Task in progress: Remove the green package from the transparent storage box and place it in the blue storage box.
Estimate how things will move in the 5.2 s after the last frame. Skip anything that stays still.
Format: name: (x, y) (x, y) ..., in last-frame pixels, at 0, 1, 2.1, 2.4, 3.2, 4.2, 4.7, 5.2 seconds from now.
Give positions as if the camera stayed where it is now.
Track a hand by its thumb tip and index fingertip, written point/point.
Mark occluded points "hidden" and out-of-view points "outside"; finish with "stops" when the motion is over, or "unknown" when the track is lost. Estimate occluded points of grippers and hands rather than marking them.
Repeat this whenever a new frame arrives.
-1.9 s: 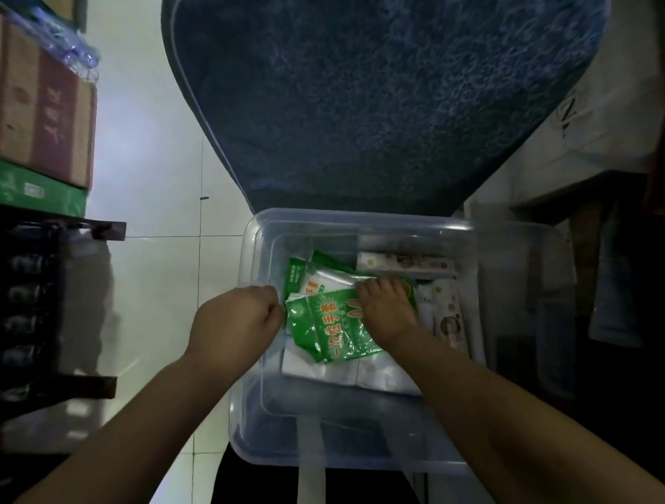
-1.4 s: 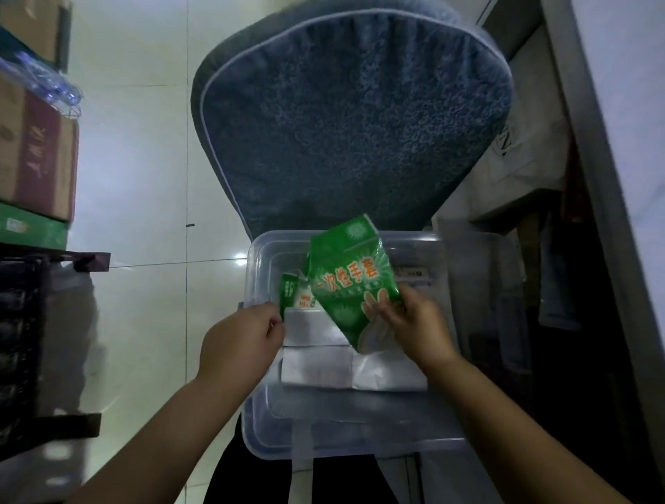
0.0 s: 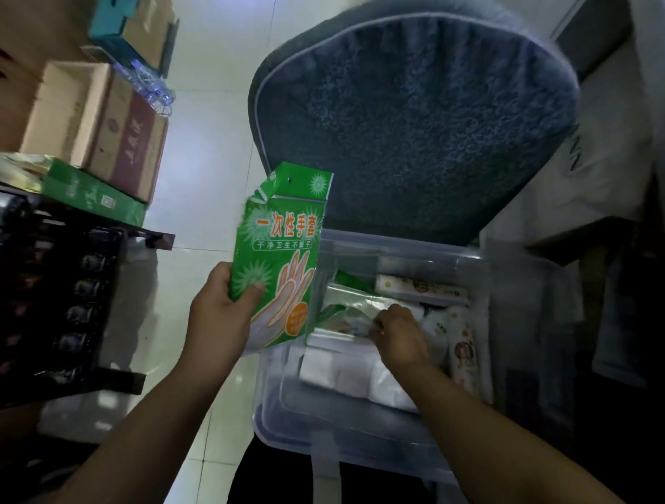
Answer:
green disposable glove packet: (279, 260) (207, 476) hidden hidden hidden hidden hidden hidden
green disposable glove packet: (348, 315) outside hidden hidden hidden hidden hidden hidden
left hand: (256, 283)/(258, 278) outside/(303, 426) unknown
right hand: (375, 328)/(378, 328) outside/(389, 400) unknown

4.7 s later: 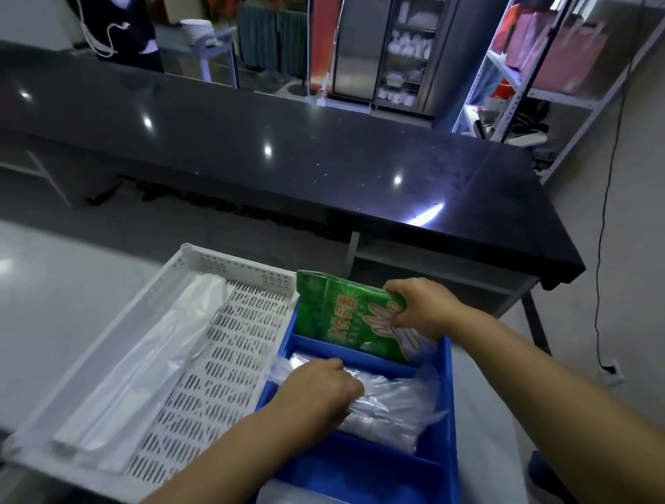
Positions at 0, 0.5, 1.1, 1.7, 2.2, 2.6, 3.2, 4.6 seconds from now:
green disposable glove packet: (364, 299) (365, 284) (376, 283) stops
crumpled clear plastic bag: (369, 393) (370, 395) (375, 354) (393, 320) (394, 303) (374, 326) (387, 329) (372, 339)
left hand: (320, 433)/(327, 416) (324, 432)/(333, 415) (364, 357)/(359, 348) (352, 286)/(352, 271) (365, 329)/(379, 273) (339, 344)/(341, 334) (363, 333)/(385, 315) (349, 340)/(344, 340)
right hand: (388, 321)/(384, 306) (381, 312)/(379, 276) (398, 298)/(392, 291) (419, 335)/(417, 324) (417, 294)/(416, 292) (405, 335)/(396, 334) (392, 344)/(397, 312) (394, 344)/(396, 345)

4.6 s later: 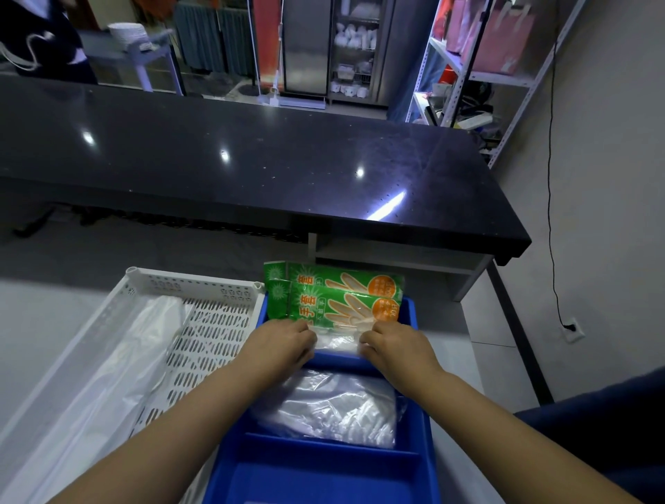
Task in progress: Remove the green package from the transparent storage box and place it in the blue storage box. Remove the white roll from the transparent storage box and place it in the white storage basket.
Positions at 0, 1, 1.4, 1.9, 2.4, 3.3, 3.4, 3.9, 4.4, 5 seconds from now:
crumpled clear plastic bag: (338, 340) (321, 344) (369, 364) stops
left hand: (315, 344)/(311, 344) (256, 352)/(257, 343) outside unknown
right hand: (361, 341)/(363, 341) (328, 326)/(329, 332) (159, 445)/(180, 445) outside outside outside outside outside outside outside

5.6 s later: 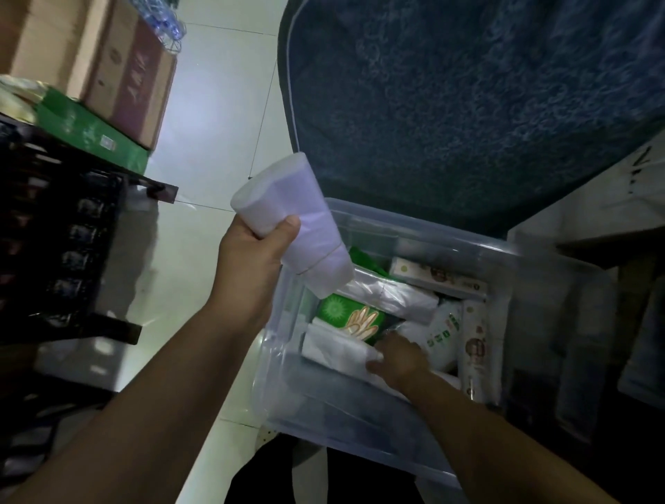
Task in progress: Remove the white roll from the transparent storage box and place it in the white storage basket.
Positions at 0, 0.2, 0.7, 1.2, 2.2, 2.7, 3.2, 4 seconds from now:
banded bundle of white plastic bags: (298, 227) (303, 223) (280, 232) outside hidden hidden hidden hidden
banded bundle of white plastic bags: (369, 363) (384, 364) (424, 331) hidden hidden hidden hidden hidden
left hand: (296, 214)/(281, 193) (304, 212)/(292, 194) (267, 213)/(257, 188) unknown
right hand: (367, 361)/(378, 345) (383, 359)/(388, 343) (435, 393)/(446, 407) unknown

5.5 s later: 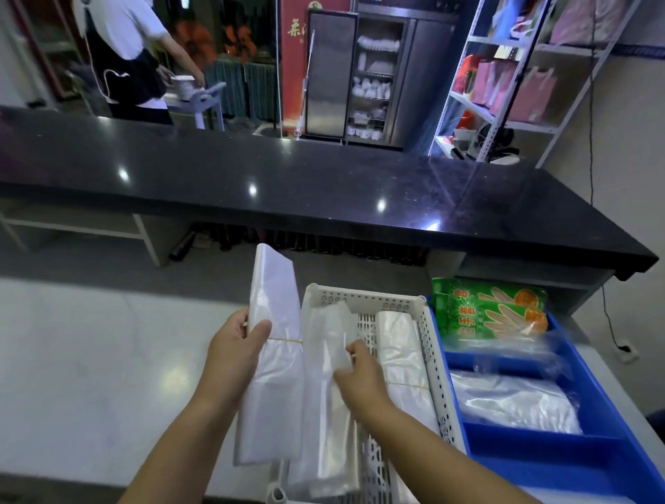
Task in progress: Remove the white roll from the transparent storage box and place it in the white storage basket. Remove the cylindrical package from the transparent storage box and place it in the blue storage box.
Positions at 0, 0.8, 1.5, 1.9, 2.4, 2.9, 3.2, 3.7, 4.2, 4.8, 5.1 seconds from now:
banded bundle of white plastic bags: (272, 353) (358, 392) (337, 387) stops
loose folded white plastic bags: (328, 395) (431, 354) (373, 395) (378, 403) (378, 386) stops
left hand: (266, 321)/(273, 320) (355, 387)/(341, 352) (372, 414)/(368, 365) (364, 405)/(368, 361) (338, 394)/(340, 373) outside outside unknown
right hand: (341, 375)/(339, 361) (437, 325)/(434, 320) (385, 384)/(400, 337) (399, 368)/(411, 332) (373, 385)/(370, 369) outside outside outside outside outside outside

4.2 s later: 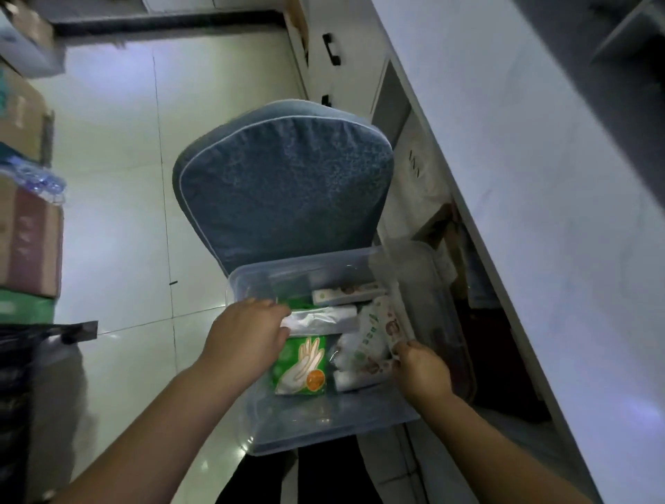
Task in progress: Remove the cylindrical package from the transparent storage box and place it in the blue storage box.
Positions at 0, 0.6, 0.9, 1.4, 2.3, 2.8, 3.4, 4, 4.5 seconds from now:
white printed cylindrical package: (391, 326) (386, 321) (386, 327) (326, 331) (293, 318) (278, 306) (330, 348) outside outside
white printed cylindrical package: (349, 294) (349, 294) (349, 294) (349, 294) (346, 302) (363, 306) (426, 436) outside outside
left hand: (288, 322)/(293, 310) (330, 324)/(330, 315) (330, 325)/(329, 316) (298, 344)/(303, 307) (274, 341)/(267, 314) (253, 330)/(243, 305) (294, 427)/(280, 370) outside outside
right hand: (398, 355)/(397, 352) (389, 334)/(392, 312) (392, 342)/(394, 315) (339, 332)/(329, 316) (363, 308)/(362, 295) (375, 331)/(377, 301) outside/(462, 476) outside outside

